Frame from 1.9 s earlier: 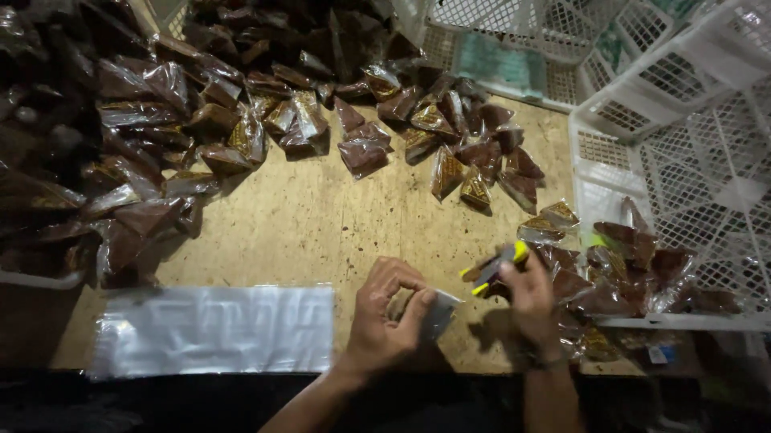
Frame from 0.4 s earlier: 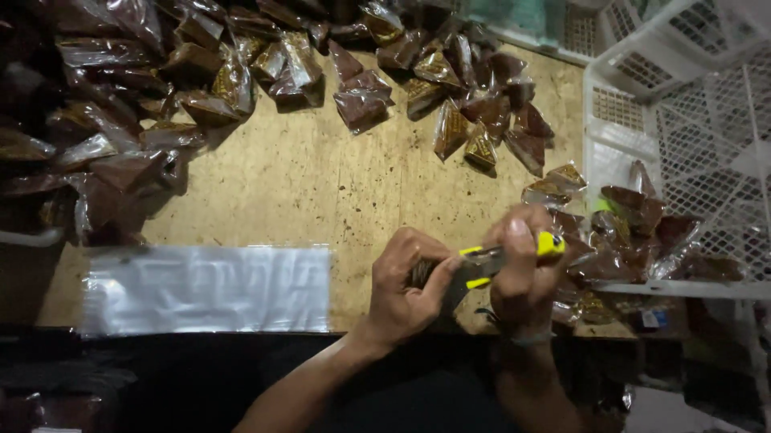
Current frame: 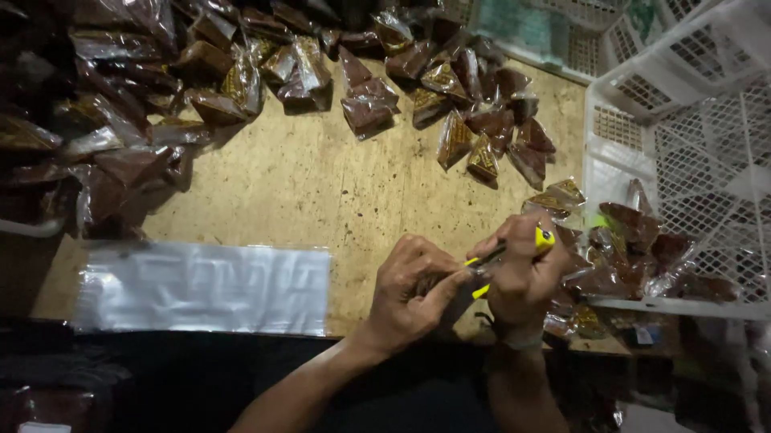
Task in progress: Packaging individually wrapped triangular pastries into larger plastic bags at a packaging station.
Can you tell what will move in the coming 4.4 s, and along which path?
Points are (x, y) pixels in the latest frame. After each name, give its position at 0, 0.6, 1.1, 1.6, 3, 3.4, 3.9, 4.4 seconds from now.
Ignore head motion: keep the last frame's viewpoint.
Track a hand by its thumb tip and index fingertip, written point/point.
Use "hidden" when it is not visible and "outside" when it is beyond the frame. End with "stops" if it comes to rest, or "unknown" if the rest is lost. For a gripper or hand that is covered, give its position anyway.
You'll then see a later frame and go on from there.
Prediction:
yellow and black stapler: (506, 256) (481, 246) (504, 263) stops
clear bag filled with pastries: (451, 292) (400, 285) (474, 346) hidden hidden hidden hidden hidden
long clear plastic bag: hidden hidden hidden (259, 273) (361, 222) (348, 210) (341, 223) (344, 225)
long clear plastic bag: hidden hidden hidden (286, 265) (294, 175) stops
wrapped triangular pastry: hidden hidden hidden hidden hidden (432, 44) (457, 128) (412, 235)
left hand: (470, 272)/(462, 268) (386, 246)/(411, 247) (371, 261)/(370, 235) (285, 238)/(275, 233) (383, 261)/(373, 263) (378, 248)/(367, 265) (377, 266)/(381, 258) (383, 267)/(389, 239)
right hand: (529, 212)/(499, 240) (465, 243)/(475, 243) (476, 313)/(492, 332) (447, 261)/(448, 255) (420, 57)/(440, 32) (414, 51)/(437, 45) (445, 150)/(451, 124) (422, 244)/(441, 250)

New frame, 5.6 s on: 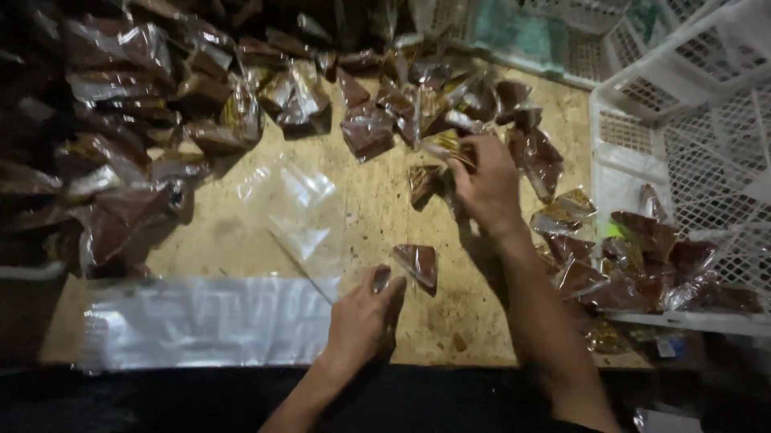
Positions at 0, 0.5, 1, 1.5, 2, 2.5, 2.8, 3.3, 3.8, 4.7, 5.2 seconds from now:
long clear plastic bag: (349, 271) (359, 268) (359, 258) (377, 260) (393, 249) (388, 247) (398, 266) (398, 266) (398, 266) (388, 260) (395, 263)
wrapped triangular pastry: (417, 263) (410, 272) (418, 265) (414, 294) (399, 271) hidden hidden hidden hidden hidden hidden
wrapped triangular pastry: (448, 148) (408, 253) (426, 253) (423, 291) (408, 266) hidden hidden hidden hidden hidden hidden
wrapped triangular pastry: hidden (468, 153) (468, 153) (468, 153) (468, 153) (468, 144) (382, 215) (358, 249) (408, 275) (406, 306) (415, 321)
wrapped triangular pastry: hidden hidden hidden hidden hidden hidden hidden (409, 92) (433, 277) (418, 303) (434, 317)
left hand: (400, 297)/(402, 281) (396, 303)/(410, 279) (383, 319)/(395, 275) (401, 303)/(411, 251) (421, 313)/(437, 297) (416, 291)/(414, 269) (386, 246)/(355, 208) (344, 251)/(346, 228) (401, 279)/(407, 247) (384, 313)/(371, 268) (389, 307)/(368, 262)
right hand: (448, 164)/(461, 144) (408, 261)/(421, 238) (422, 281)/(419, 248) (406, 306)/(419, 271) (433, 297)/(419, 263) (461, 167)/(477, 126) (410, 197)/(406, 181) (413, 112)/(428, 69) (433, 304)/(439, 268) (421, 320)/(421, 301) (427, 333)/(441, 301)

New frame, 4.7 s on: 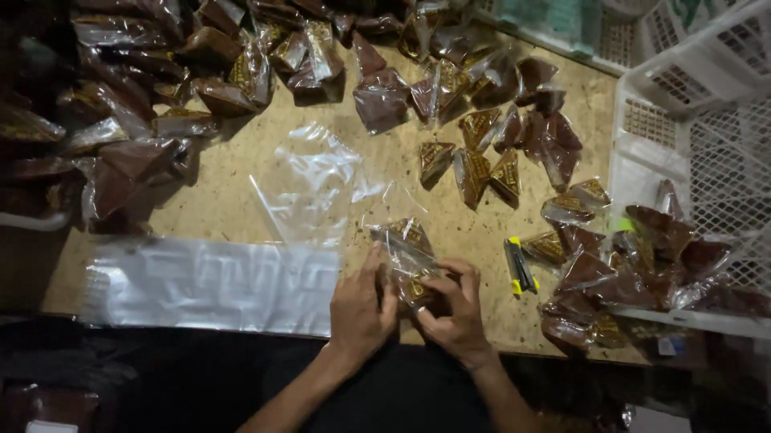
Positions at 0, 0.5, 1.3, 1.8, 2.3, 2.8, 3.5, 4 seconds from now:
long clear plastic bag: (395, 238) (403, 241) (396, 218) (396, 208) (395, 204) (384, 193) (384, 193) (386, 199)
wrapped triangular pastry: (410, 286) (418, 302) hidden hidden hidden hidden hidden hidden
wrapped triangular pastry: (423, 284) (437, 299) hidden hidden hidden hidden hidden hidden
wrapped triangular pastry: (478, 126) (478, 126) (478, 126) (478, 126) (476, 119) (401, 224) (414, 241) (453, 239)
wrapped triangular pastry: (441, 89) (441, 89) (441, 89) (441, 89) (441, 89) (444, 86) (431, 247) (462, 234)
left hand: (387, 291)/(378, 244) (392, 286)/(375, 238) (436, 266)/(443, 237) (431, 264)/(430, 233) (429, 257)/(426, 224) (394, 226)/(409, 204) (410, 246)/(410, 207) (411, 272)/(412, 228)
right hand: (424, 301)/(426, 281) (429, 314)/(446, 284) (424, 284)/(434, 253) (431, 248)/(426, 213) (491, 129)/(477, 95) (435, 92)/(461, 63) (440, 268)/(444, 224) (452, 262)/(464, 219)

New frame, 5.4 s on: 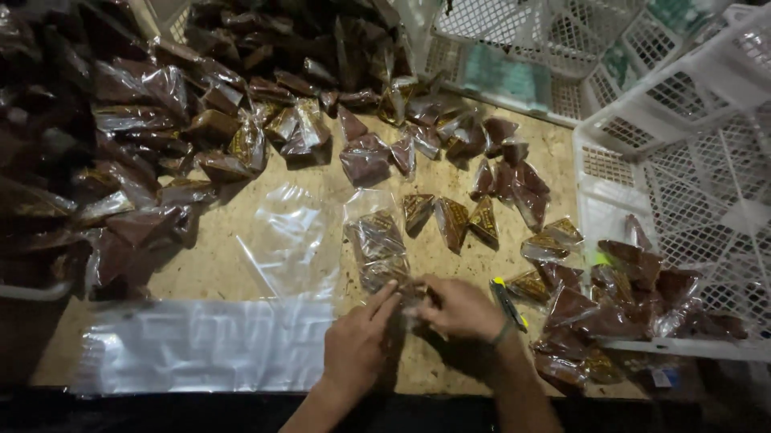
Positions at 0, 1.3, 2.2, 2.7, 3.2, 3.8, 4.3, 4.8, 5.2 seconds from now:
long clear plastic bag: (378, 250) (383, 256) (377, 253) (376, 263) (378, 258) (377, 250) (377, 245) (378, 239) (377, 234)
wrapped triangular pastry: (402, 156) (363, 277) (437, 308) (407, 353) (397, 336) hidden hidden hidden hidden
wrapped triangular pastry: (424, 141) (426, 152) (443, 298) (411, 343) (405, 328) hidden hidden hidden hidden
wrapped triangular pastry: (483, 221) (483, 221) (483, 221) (483, 221) (483, 221) (483, 221) (483, 221) (495, 218) (394, 263)
left hand: (392, 324)/(398, 294) (368, 284)/(355, 240) (408, 329)/(401, 307) (362, 329)/(346, 286) (373, 328)/(357, 287) (402, 324)/(404, 290) (401, 300)/(404, 287) (419, 293)/(415, 265) (406, 279)/(389, 252)
right hand: (415, 312)/(408, 286) (416, 157)/(432, 143) (450, 329)/(454, 294) (429, 367)/(426, 342) (417, 362)/(420, 337) (405, 320)/(407, 308) (429, 293)/(427, 253) (486, 210)/(499, 196) (466, 182)/(479, 177)

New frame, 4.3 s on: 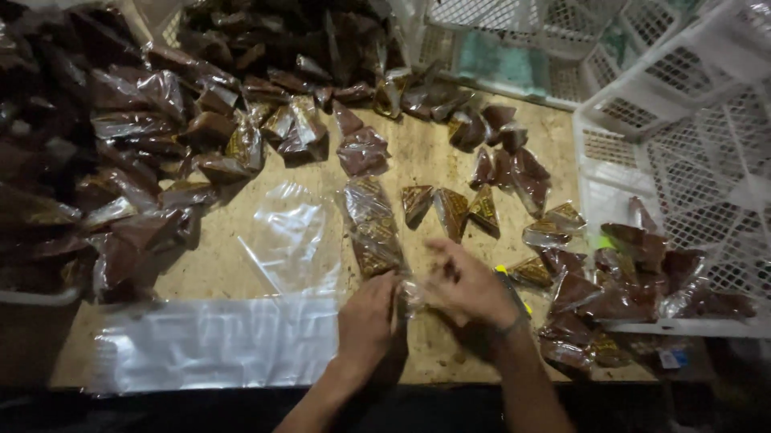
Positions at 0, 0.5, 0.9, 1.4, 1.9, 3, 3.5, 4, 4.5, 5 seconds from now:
long clear plastic bag: (375, 238) (374, 232) (373, 226) (373, 226) (373, 234) (371, 239) (371, 236) (372, 246) (391, 254) (409, 301)
wrapped triangular pastry: (484, 210) (494, 206) (394, 255) (411, 268) (430, 292) (396, 292) hidden hidden hidden hidden
wrapped triangular pastry: (484, 168) (484, 168) (481, 165) (433, 275) (438, 281) (401, 294) hidden hidden hidden hidden
left hand: (400, 291)/(404, 278) (417, 283)/(413, 256) (405, 270)/(388, 244) (398, 284)/(400, 263) (409, 297)/(408, 283) (414, 335)/(424, 294) (421, 319)/(410, 287) (415, 321)/(420, 307) (386, 286)/(405, 278) (393, 282)/(405, 279)
right hand: (429, 283)/(425, 244) (483, 198)/(495, 184) (463, 171)/(477, 166) (433, 282)/(435, 234) (441, 293)/(440, 257) (420, 304)/(424, 291) (419, 292)/(422, 265) (409, 288)/(423, 256) (431, 290)/(422, 255) (464, 340)/(457, 271)

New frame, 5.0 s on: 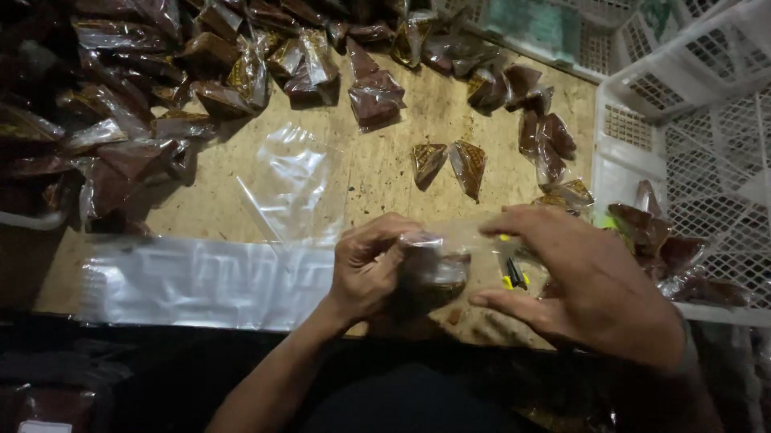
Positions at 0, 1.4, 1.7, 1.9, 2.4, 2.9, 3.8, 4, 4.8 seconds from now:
yellow and black stapler: (512, 269) (512, 269) (512, 269) (512, 269) (512, 269) (512, 269) (512, 269) (512, 269) (501, 252)
long clear plastic bag: (431, 262) (436, 263) (435, 276) (426, 273) (437, 286) (428, 284) (440, 287) (444, 291) (441, 294)
left hand: (413, 241)/(424, 239) (464, 292)/(459, 240) (432, 273)/(430, 267) (413, 266)/(415, 262) (424, 285)/(418, 284) (442, 284)/(436, 283) (446, 276)/(431, 256) (449, 271)/(437, 255) (447, 275)/(443, 277)
right hand: (481, 306)/(482, 236) (481, 240)/(464, 236) (527, 239)/(520, 219) (520, 249)/(537, 238) (463, 271)/(488, 298) (657, 204)/(654, 223) (460, 269)/(458, 266) (465, 282)/(459, 264) (498, 243)/(503, 243)

